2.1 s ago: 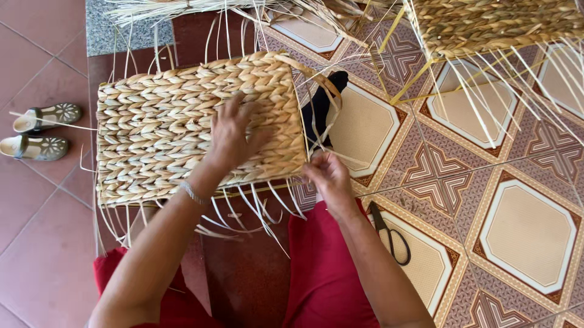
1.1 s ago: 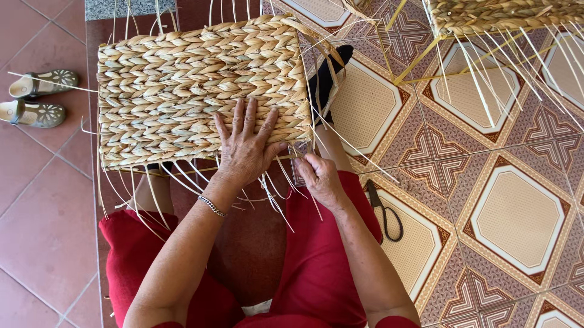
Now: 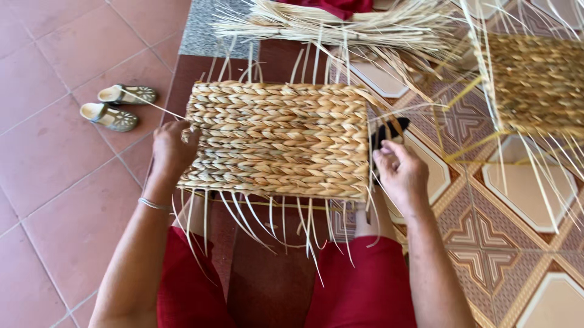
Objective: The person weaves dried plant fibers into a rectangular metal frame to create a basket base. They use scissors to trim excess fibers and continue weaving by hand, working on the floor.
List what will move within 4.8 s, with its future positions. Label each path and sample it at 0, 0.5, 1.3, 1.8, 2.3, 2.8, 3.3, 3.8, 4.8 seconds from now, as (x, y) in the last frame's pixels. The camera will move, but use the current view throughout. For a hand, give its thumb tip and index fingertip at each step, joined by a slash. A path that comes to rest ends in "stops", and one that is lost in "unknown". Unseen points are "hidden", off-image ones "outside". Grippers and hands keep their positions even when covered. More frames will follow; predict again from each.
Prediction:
yellow metal basket frame with woven fiber base: (277, 141) (279, 147) (256, 107) (270, 144) (284, 197) (280, 195) (279, 204) (281, 197) (277, 194)
left hand: (197, 130)/(189, 128) (184, 143)/(184, 141) (119, 131)/(144, 130) (133, 207)/(164, 180) (171, 226)/(201, 224) (224, 280)/(211, 295) (383, 242)/(374, 170) (403, 208)/(403, 203) (327, 243)/(332, 232)
right hand: (375, 153)/(383, 145) (363, 141)/(367, 132) (372, 118)/(385, 91) (434, 163)/(397, 150) (415, 219)/(392, 209) (406, 229)/(422, 218) (370, 239)/(418, 166) (366, 221)/(392, 182) (359, 228)/(364, 230)

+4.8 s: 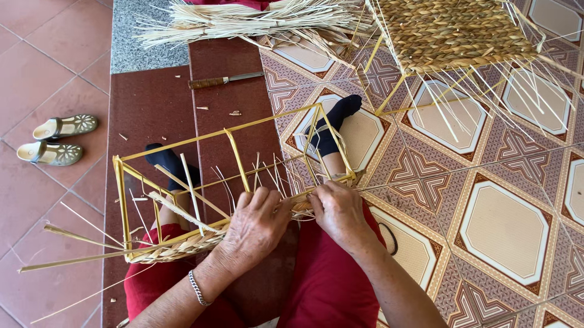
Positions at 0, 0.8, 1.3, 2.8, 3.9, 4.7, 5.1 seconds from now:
yellow metal basket frame with woven fiber base: (237, 191) (221, 192) (230, 190) (207, 196) (206, 196) (208, 196) (211, 194)
left hand: (283, 214)/(285, 204) (274, 175)/(271, 177) (271, 121)/(283, 111) (316, 183)/(317, 164) (321, 177)/(319, 175) (309, 191)/(313, 183) (313, 188)/(326, 181)
right hand: (311, 197)/(316, 198) (341, 163)/(342, 145) (331, 188)/(345, 157) (357, 154)/(355, 156) (351, 154)/(347, 160) (427, 203)/(419, 197) (525, 247)/(529, 238)

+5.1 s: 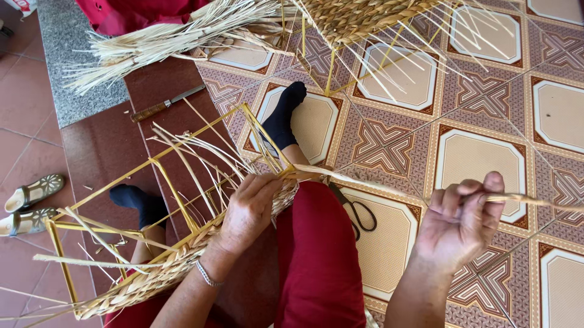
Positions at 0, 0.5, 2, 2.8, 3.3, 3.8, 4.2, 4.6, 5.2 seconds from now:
left hand: (269, 190)/(279, 180) (279, 174)/(281, 169) (284, 177)/(283, 173) (278, 177)/(286, 170) (235, 151)/(229, 145) (248, 158)/(267, 149) (270, 177)/(268, 175) (260, 170)/(258, 162) (217, 166)/(213, 163)
right hand: (481, 197)/(482, 187) (323, 197)/(316, 182) (290, 184)/(288, 175) (288, 180)/(295, 180) (319, 194)/(320, 194) (300, 189)/(303, 178) (289, 184)/(300, 147) (293, 181)/(297, 153) (291, 170)/(289, 160)

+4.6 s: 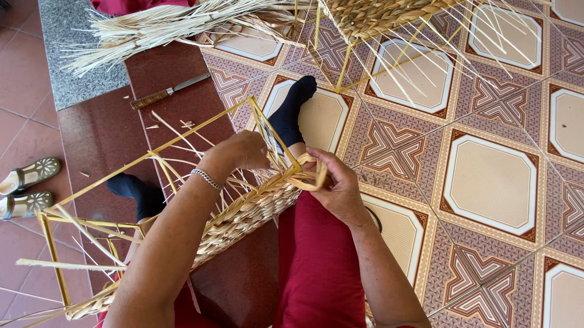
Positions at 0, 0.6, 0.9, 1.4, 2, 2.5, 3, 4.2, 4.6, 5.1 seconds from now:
left hand: (265, 167)/(263, 159) (220, 161)/(216, 157) (278, 168)/(279, 169) (270, 174)/(265, 179) (260, 182)/(259, 182) (254, 184)/(257, 186) (256, 166)/(262, 154) (269, 168)/(274, 175) (275, 175)/(277, 175) (273, 176)/(271, 177)
right hand: (300, 181)/(305, 152) (297, 169)/(296, 158) (303, 166)/(297, 162) (305, 163)/(301, 162) (297, 176)/(292, 170) (301, 177)/(298, 168) (324, 166)/(329, 163) (312, 163)/(309, 162) (299, 174)/(298, 165) (311, 169)/(306, 167)

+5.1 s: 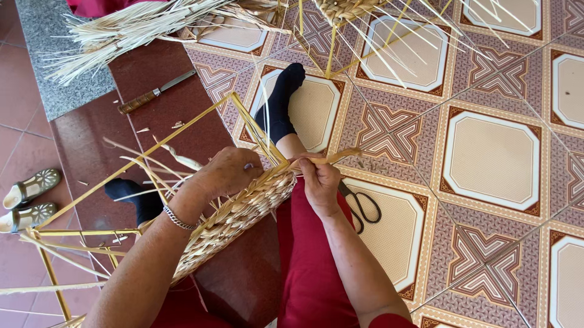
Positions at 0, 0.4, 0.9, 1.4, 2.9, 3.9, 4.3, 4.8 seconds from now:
left hand: (262, 172)/(261, 173) (260, 176)/(261, 176) (259, 136)/(259, 137) (221, 143)/(209, 148) (272, 166)/(276, 164) (282, 169)/(286, 167) (280, 163)/(277, 164) (272, 176)/(260, 165)
right hand: (302, 161)/(297, 159) (299, 148)/(296, 146) (294, 147)/(281, 149) (294, 153)/(286, 151) (286, 173)/(289, 167) (283, 176)/(302, 151) (283, 171)/(295, 169) (320, 241)/(328, 243)

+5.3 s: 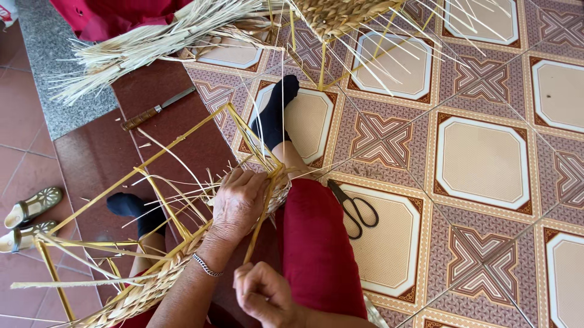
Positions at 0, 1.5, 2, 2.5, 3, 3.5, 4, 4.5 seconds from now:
yellow metal basket frame with woven fiber base: (168, 228) (177, 222) (180, 223) (180, 221) (179, 220) (175, 221) (178, 217) (181, 215)
left hand: (267, 181)/(264, 177) (258, 194)/(257, 185) (257, 200)/(258, 193) (257, 191)/(265, 190) (262, 191)/(265, 188) (260, 184)/(258, 184) (199, 173)/(192, 168) (211, 177)/(213, 172)
right hand: (244, 302)/(253, 296) (273, 194)/(275, 190) (272, 199)/(264, 189) (266, 197)/(269, 191) (267, 192)/(274, 192) (268, 212)/(276, 196) (272, 195)/(278, 186) (289, 177)/(286, 154)

